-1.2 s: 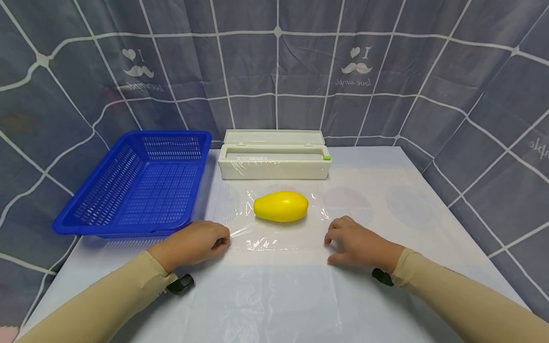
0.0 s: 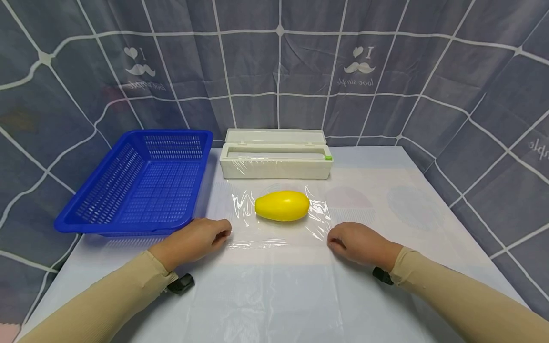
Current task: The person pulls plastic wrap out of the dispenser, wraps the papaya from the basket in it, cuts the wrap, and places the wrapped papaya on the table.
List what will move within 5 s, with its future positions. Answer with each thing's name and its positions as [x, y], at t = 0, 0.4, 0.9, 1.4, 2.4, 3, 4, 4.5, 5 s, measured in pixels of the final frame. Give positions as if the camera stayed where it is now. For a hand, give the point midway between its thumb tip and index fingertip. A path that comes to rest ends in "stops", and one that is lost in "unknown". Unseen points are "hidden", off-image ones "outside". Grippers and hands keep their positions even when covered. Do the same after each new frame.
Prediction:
yellow papaya: [283, 206] [283, 206] [283, 206] [283, 206] [284, 202] [283, 197] [282, 188] stops
clear plastic wrap sheet: [279, 224] [279, 225] [279, 225] [279, 224] [279, 199] [279, 189] stops
left hand: [221, 239] [223, 241] [224, 249] [222, 244] [222, 213] [226, 189] [229, 181] [231, 183] [235, 185]
right hand: [329, 248] [327, 253] [328, 253] [330, 250] [333, 219] [330, 191] [323, 182] stops

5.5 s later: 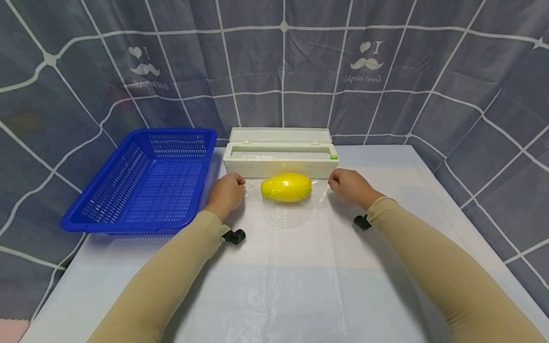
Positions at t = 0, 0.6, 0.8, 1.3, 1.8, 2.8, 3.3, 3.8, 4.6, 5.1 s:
left hand: [240, 185] [274, 192] [271, 191] [271, 190] [271, 189] [273, 189] [272, 191] [271, 190] [269, 185] [269, 182]
right hand: [328, 184] [329, 184] [329, 184] [297, 189] [295, 191] [300, 188] [307, 183] unknown

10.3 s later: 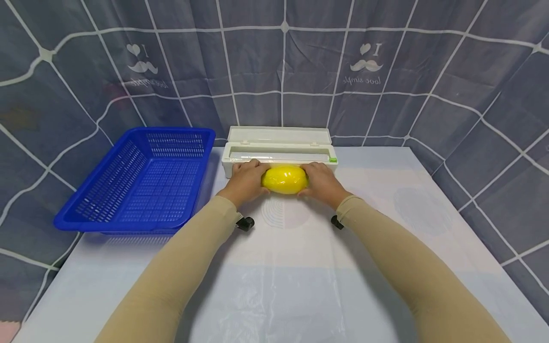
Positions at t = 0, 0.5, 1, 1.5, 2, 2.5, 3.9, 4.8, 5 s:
left hand: [268, 179] [269, 178] [268, 179] [266, 176] [267, 174] [267, 175] [266, 176] [267, 163] [268, 161]
right hand: [296, 181] [297, 180] [295, 180] [296, 177] [295, 178] [295, 179] [296, 182] [302, 175] [307, 171]

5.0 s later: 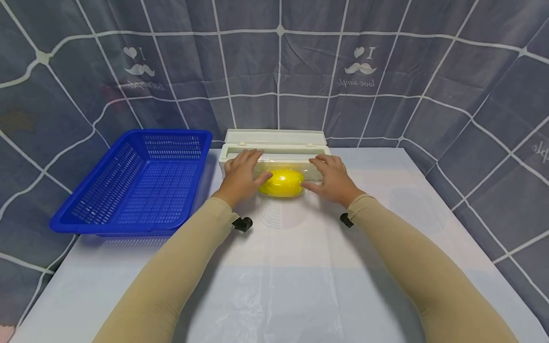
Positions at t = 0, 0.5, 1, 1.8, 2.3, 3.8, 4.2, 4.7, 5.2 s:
right hand: [303, 172] [319, 162] [327, 159] [322, 159] [322, 158] [321, 160] stops

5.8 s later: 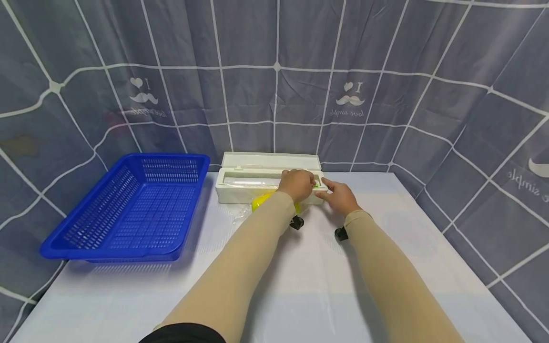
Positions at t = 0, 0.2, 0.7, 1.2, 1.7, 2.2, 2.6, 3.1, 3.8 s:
green slide cutter of the dispenser: [317, 184] [312, 184] [296, 184] [283, 184] [276, 184] [274, 184] [272, 184] [248, 183] [222, 183]
left hand: [311, 184] [308, 184] [293, 185] [280, 185] [273, 185] [270, 185] [268, 186] [243, 184] [216, 181]

